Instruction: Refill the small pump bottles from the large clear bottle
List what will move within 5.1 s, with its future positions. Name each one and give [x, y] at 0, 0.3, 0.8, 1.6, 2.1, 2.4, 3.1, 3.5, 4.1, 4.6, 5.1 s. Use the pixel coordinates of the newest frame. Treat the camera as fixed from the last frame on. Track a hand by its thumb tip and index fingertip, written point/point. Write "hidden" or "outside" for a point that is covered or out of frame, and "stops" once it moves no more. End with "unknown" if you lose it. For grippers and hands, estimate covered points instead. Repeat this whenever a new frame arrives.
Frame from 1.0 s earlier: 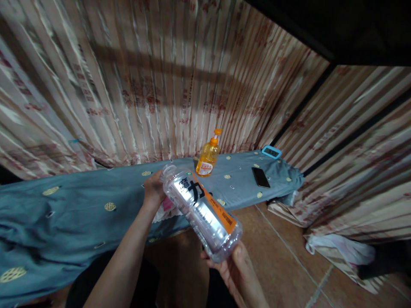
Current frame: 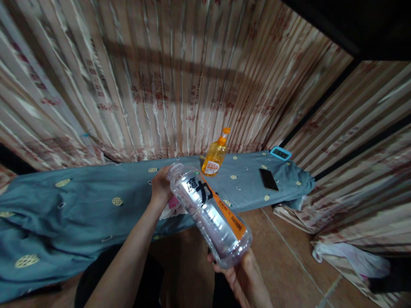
right hand: [242, 249]/[228, 237] [242, 250]/[229, 234] [242, 252]/[230, 234] [244, 252]/[230, 238] [244, 257]/[230, 241] [244, 258]/[229, 239] [247, 256]/[231, 242] [246, 253]/[231, 242] stops

